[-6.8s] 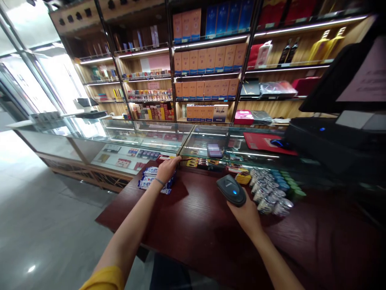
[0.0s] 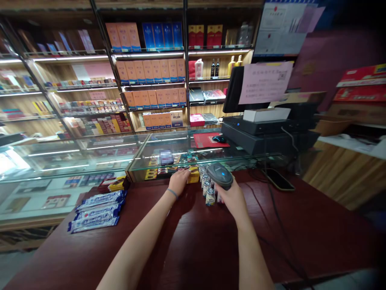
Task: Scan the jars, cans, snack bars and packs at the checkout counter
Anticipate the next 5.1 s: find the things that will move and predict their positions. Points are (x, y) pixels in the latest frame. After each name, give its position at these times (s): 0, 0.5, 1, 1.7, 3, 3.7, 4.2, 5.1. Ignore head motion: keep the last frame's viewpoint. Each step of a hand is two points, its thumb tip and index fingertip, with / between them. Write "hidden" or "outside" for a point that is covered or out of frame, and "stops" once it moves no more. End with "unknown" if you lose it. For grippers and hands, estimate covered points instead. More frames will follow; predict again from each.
dark gray barcode scanner: (220, 176) (219, 176) (201, 178) (178, 194) (173, 207) (174, 208) (181, 198) (219, 173)
yellow and red pack: hidden hidden hidden (119, 182) (143, 189) (144, 189) (145, 186) (191, 170)
left hand: (189, 177)/(192, 174) (191, 178)/(195, 173) (149, 176)/(151, 171) (113, 189)/(119, 179) (144, 193)/(141, 192) (144, 193)/(140, 190) (146, 191)/(143, 189) (189, 177)/(193, 175)
right hand: (216, 184)/(220, 176) (215, 184)/(219, 176) (194, 187)/(197, 180) (177, 202)/(177, 190) (178, 215)/(174, 196) (177, 216)/(174, 196) (182, 206)/(182, 195) (212, 179)/(215, 173)

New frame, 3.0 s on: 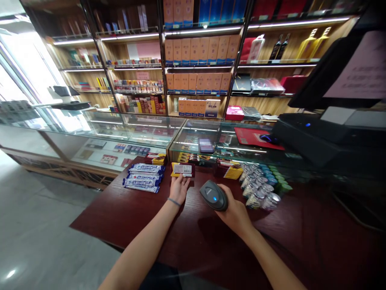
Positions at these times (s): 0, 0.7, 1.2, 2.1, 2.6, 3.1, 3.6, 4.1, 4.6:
dark gray barcode scanner: (214, 197) (214, 197) (224, 190) (281, 178) (256, 182) (233, 186) (211, 189) (209, 190) (220, 189)
yellow and red pack: (182, 170) (183, 170) (185, 167) (235, 164) (237, 163) hidden hidden hidden hidden
yellow and red pack: (158, 159) (158, 159) (158, 159) (158, 159) (158, 159) (158, 159) (158, 159) (162, 157) (191, 167)
left hand: (183, 174)/(179, 171) (183, 173)/(179, 170) (185, 172)/(183, 170) (232, 171)/(236, 170) (233, 170)/(238, 168) (193, 161)/(196, 157) (157, 165)/(163, 157) (159, 163)/(165, 158) (186, 169)/(185, 170)
right hand: (217, 206)/(217, 186) (217, 206)/(217, 186) (225, 198)/(225, 187) (270, 182)/(272, 177) unknown

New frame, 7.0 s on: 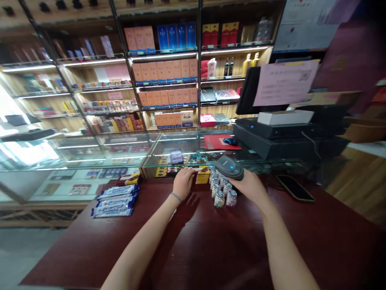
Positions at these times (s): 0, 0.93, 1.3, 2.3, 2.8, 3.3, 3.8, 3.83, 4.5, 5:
dark gray barcode scanner: (230, 168) (172, 197) (173, 202) (189, 202) (194, 193) (221, 168) (230, 165) (229, 165) (205, 182) (188, 198)
yellow and red pack: (130, 178) (130, 178) (134, 174) (163, 182) (165, 181) (185, 161) (204, 168) (204, 168) hidden hidden
left hand: (192, 175)/(197, 171) (137, 184)/(137, 177) (134, 180)/(137, 174) (159, 186)/(158, 184) (163, 186)/(160, 184) (184, 165)/(184, 163) (203, 175)/(207, 170) (203, 175)/(207, 170) (169, 178)/(172, 170) (139, 184)/(136, 175)
right hand: (229, 177)/(228, 171) (173, 204)/(171, 198) (177, 209)/(171, 201) (193, 210)/(192, 201) (194, 202)/(195, 192) (218, 176)/(218, 169) (225, 172)/(226, 167) (225, 172)/(225, 167) (202, 189)/(201, 184) (186, 207)/(185, 196)

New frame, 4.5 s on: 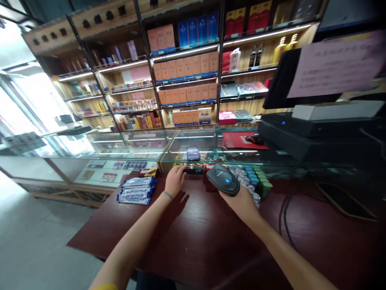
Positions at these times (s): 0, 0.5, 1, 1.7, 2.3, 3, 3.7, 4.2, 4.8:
dark gray barcode scanner: (223, 180) (203, 196) (201, 198) (204, 197) (202, 200) (238, 172) (261, 166) (254, 169) (214, 184)
yellow and red pack: (149, 172) (149, 172) (151, 171) (174, 177) (174, 179) (191, 163) (222, 164) (221, 165) hidden
left hand: (185, 173)/(188, 166) (157, 177)/(154, 169) (156, 175)/(156, 173) (166, 180)/(169, 178) (170, 183)/(167, 181) (188, 168)/(188, 164) (219, 172)/(226, 169) (215, 173)/(222, 167) (162, 174)/(163, 168)
right hand: (220, 188)/(219, 182) (201, 204)/(201, 193) (200, 206)/(199, 197) (203, 205)/(203, 193) (205, 210)/(203, 198) (232, 179)/(235, 170) (253, 172)/(255, 168) (245, 175)/(246, 169) (210, 193)/(210, 187)

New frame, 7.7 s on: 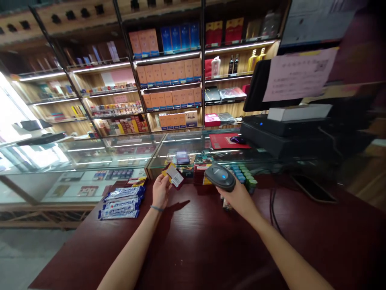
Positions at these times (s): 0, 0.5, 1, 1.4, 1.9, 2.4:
dark gray barcode scanner: (220, 178) (245, 166) (244, 166) (236, 172) (203, 189) (192, 201)
yellow and red pack: (174, 175) (212, 167) (213, 165) (211, 165) hidden hidden
left hand: (169, 175)/(168, 173) (212, 171)/(212, 170) (213, 173)/(213, 168) (199, 172)/(198, 166) (146, 181)/(144, 177) (148, 188)/(144, 181)
right hand: (218, 186)/(219, 174) (239, 174)/(241, 167) (239, 174)/(241, 167) (229, 180)/(230, 174) (200, 200)/(200, 189) (191, 210)/(189, 202)

